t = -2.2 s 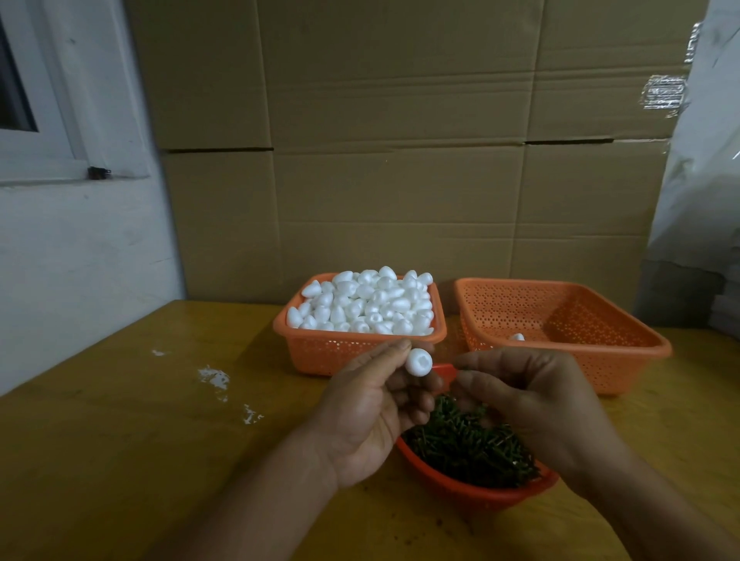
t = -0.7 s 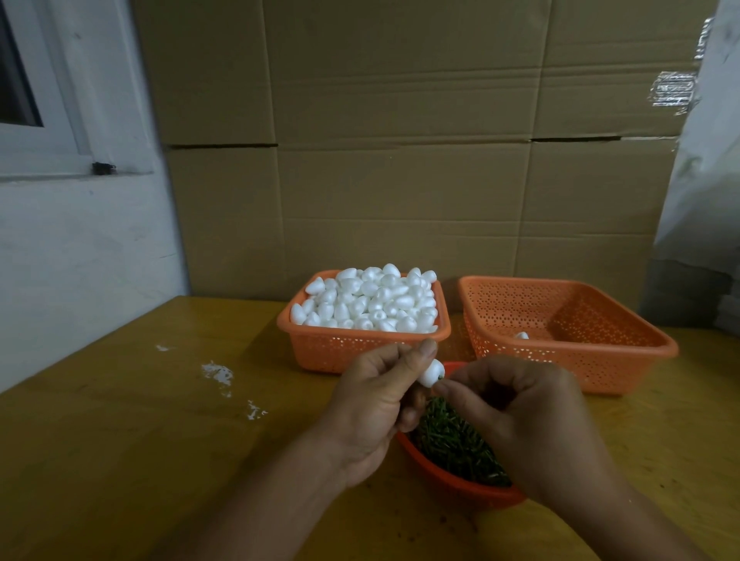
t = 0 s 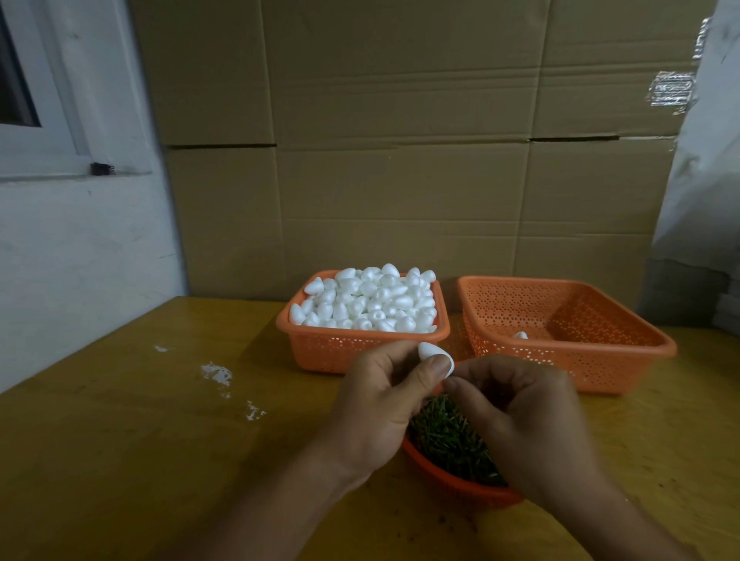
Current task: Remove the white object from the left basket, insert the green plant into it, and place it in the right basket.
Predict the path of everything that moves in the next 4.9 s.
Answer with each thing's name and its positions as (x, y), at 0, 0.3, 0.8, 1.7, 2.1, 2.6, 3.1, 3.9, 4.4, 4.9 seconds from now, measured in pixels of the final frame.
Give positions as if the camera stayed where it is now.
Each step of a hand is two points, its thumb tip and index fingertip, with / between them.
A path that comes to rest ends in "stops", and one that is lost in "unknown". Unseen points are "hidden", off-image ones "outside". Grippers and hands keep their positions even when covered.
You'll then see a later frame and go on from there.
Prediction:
white foam bud: (436, 357) (433, 353) (438, 351) (512, 325) (510, 336) stops
white foam bud: hidden hidden hidden hidden hidden hidden (293, 312) (304, 307) (304, 299) (393, 319)
left hand: (445, 357)/(454, 371) (449, 354)/(450, 377) (452, 354)/(457, 360) (439, 357)/(461, 388) (442, 357)/(461, 386) (454, 371)/(444, 409) (399, 337)/(399, 340) (297, 313)/(297, 311) (303, 306)/(299, 292) (394, 328)/(400, 312)
right hand: (445, 384)/(443, 390) (442, 384)/(443, 392) (448, 380)/(446, 392) (502, 323)/(539, 327) (525, 330)/(536, 334) (512, 307)/(525, 337) (480, 395)/(500, 407) (484, 394)/(488, 408) (483, 399)/(489, 411) (486, 406)/(487, 408)

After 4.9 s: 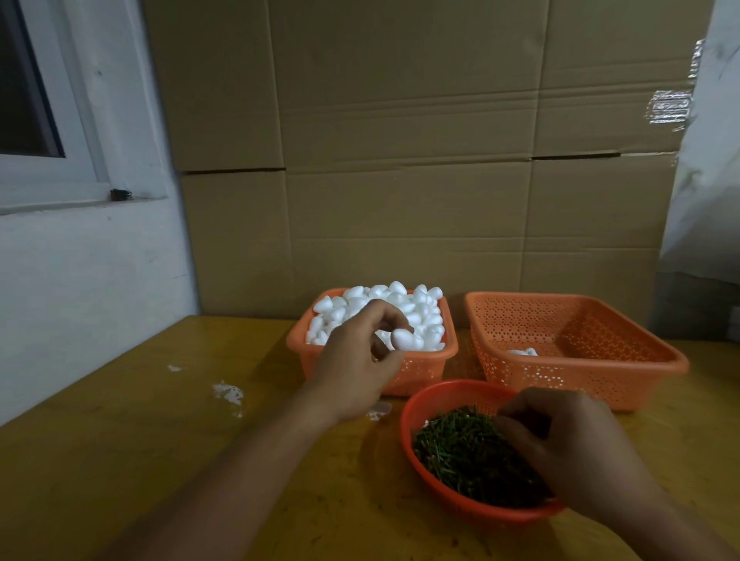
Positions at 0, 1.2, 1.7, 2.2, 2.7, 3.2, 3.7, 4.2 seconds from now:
white foam bud: (402, 340) (436, 389) (420, 374) (420, 381) (428, 388) (437, 397) (440, 401) (442, 395)
small green stem: hidden hidden hidden (450, 412) (452, 396) (448, 401) (448, 411) (449, 409)
left hand: (403, 347)/(408, 332) (439, 373)/(439, 364) (421, 366)/(433, 376) (414, 355)/(425, 389) (425, 361)/(437, 398) (437, 374)/(444, 403) (443, 382)/(448, 404) (448, 391)/(456, 403)
right hand: (497, 425)/(497, 427) (470, 454)/(473, 444) (468, 418)/(490, 429) (458, 417)/(485, 411) (465, 415)/(460, 397) (455, 413)/(449, 407) (449, 421)/(451, 411) (453, 415)/(456, 424)

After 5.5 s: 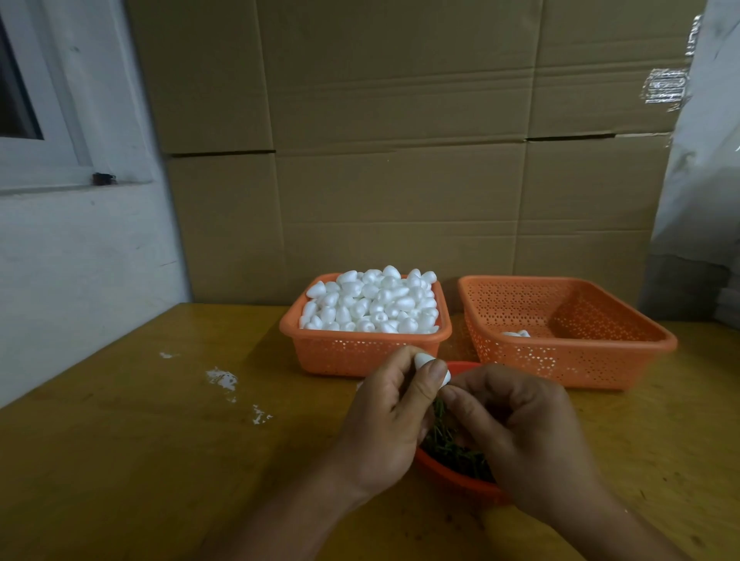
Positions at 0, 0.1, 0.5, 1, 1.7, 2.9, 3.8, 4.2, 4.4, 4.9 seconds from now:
white foam bud: (431, 367) (432, 366) (431, 364) (433, 362) (510, 298) hidden hidden hidden hidden hidden
white foam bud: hidden hidden hidden hidden hidden hidden hidden hidden (368, 307) (399, 318)
left hand: (445, 363)/(439, 389) (445, 362)/(438, 389) (445, 360)/(441, 384) (449, 369)/(458, 372) (451, 389)/(455, 400) (454, 387)/(435, 407) (364, 322)/(380, 318) (368, 328)/(380, 325) (374, 317)/(376, 307) (405, 327)/(399, 307)
right hand: (447, 391)/(446, 407) (450, 392)/(446, 406) (444, 390)/(443, 397) (443, 390)/(442, 397) (517, 303)/(518, 315) (518, 343)/(502, 334) (481, 391)/(468, 386) (482, 390)/(470, 385) (482, 390)/(468, 387) (473, 397)/(461, 395)

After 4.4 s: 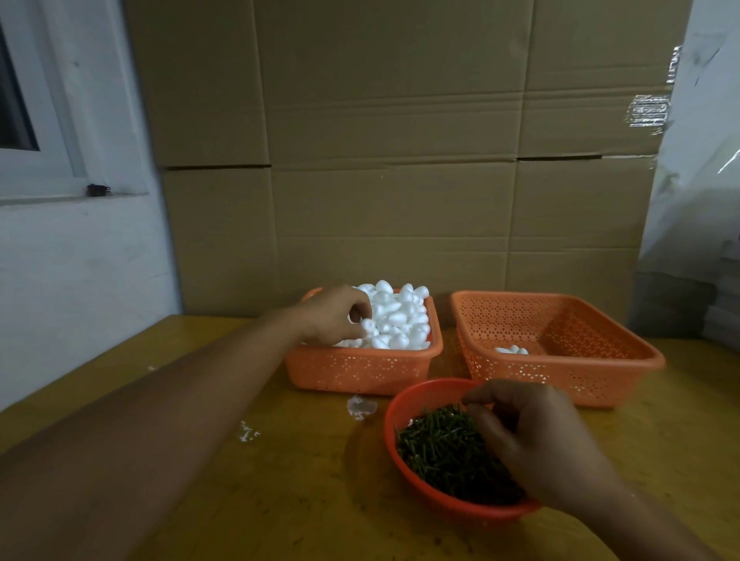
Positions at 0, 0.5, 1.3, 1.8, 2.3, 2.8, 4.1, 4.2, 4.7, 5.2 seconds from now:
white foam bud: (360, 322) (390, 334) (438, 403) (425, 377) (414, 380) (415, 383) (423, 391) (424, 391) (426, 388) (430, 376)
small green stem: hidden hidden hidden hidden (443, 409) (420, 411) (430, 397) (430, 398) (433, 404) (434, 397)
left hand: (366, 332)/(367, 323) (395, 344)/(390, 323) (445, 417)/(460, 395) (431, 377)/(444, 375) (409, 368)/(418, 369) (414, 365)/(431, 371) (429, 372)/(430, 390) (429, 372)/(431, 387) (439, 377)/(435, 388) (434, 375)/(446, 386)
right hand: (471, 408)/(458, 405) (462, 415)/(451, 413) (447, 459)/(465, 453) (461, 440)/(458, 438) (452, 409)/(452, 414) (435, 420)/(452, 412) (434, 409)/(435, 415) (434, 408)/(436, 417) (434, 410)/(438, 425) (438, 404)/(435, 416)

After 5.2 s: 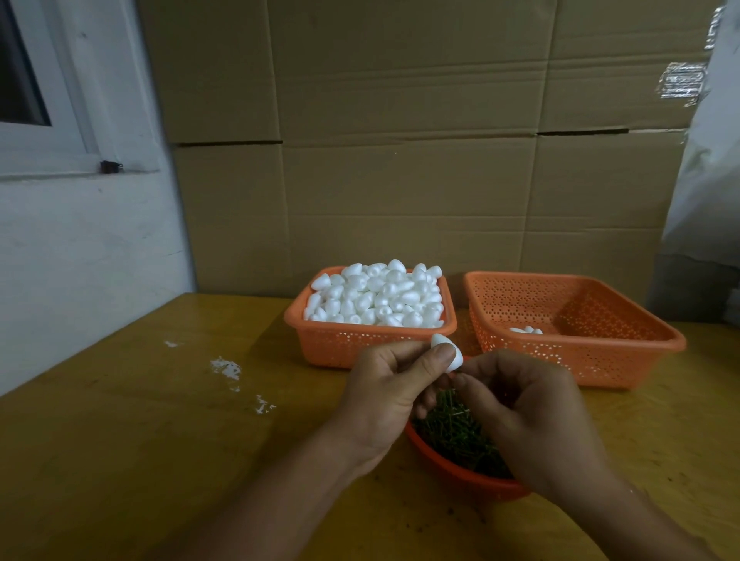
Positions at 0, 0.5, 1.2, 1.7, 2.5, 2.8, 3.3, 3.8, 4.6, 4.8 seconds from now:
white foam bud: (447, 352) (449, 353) (509, 291) (523, 321) hidden hidden hidden hidden hidden hidden
white foam bud: hidden hidden hidden hidden hidden hidden hidden hidden (408, 311) (426, 334)
small green stem: (451, 372) (453, 375) (519, 304) hidden hidden hidden hidden hidden hidden hidden
left hand: (452, 350)/(464, 362) (454, 350)/(460, 376) (465, 372)/(467, 368) (465, 370)/(467, 373) (437, 357)/(441, 353) (363, 300)/(373, 288) (356, 307)/(371, 295) (360, 310)/(358, 307) (411, 318)/(410, 303) (433, 339)/(433, 311)
right hand: (454, 380)/(452, 391) (452, 380)/(448, 382) (517, 308)/(516, 316) (513, 318)/(551, 338) (512, 338)/(508, 321) (495, 360)/(489, 339) (492, 372)/(485, 354) (490, 376)/(482, 360) (485, 384)/(486, 323) (477, 399)/(465, 377)

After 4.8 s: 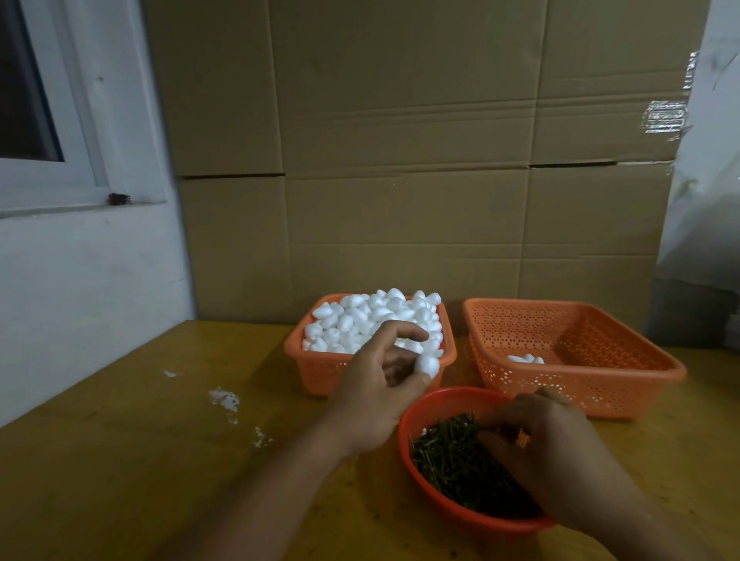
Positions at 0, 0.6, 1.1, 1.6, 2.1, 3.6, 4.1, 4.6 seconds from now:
white foam bud: (425, 367) (448, 394) (435, 386) (431, 384) (429, 386) (446, 390) (443, 384) (465, 352)
small green stem: hidden hidden hidden (468, 442) (463, 395) (453, 404) (452, 403) (478, 364)
left hand: (432, 371)/(432, 343) (455, 403)/(464, 385) (435, 374)/(448, 390) (433, 367)/(443, 386) (430, 361)/(444, 384) (453, 380)/(461, 399) (451, 376)/(454, 400) (465, 395)/(460, 385)
right hand: (478, 433)/(465, 410) (466, 461)/(474, 460) (467, 462)/(469, 451) (472, 443)/(464, 442) (476, 407)/(471, 397) (452, 414)/(452, 421) (451, 413)/(453, 420) (477, 368)/(477, 374)

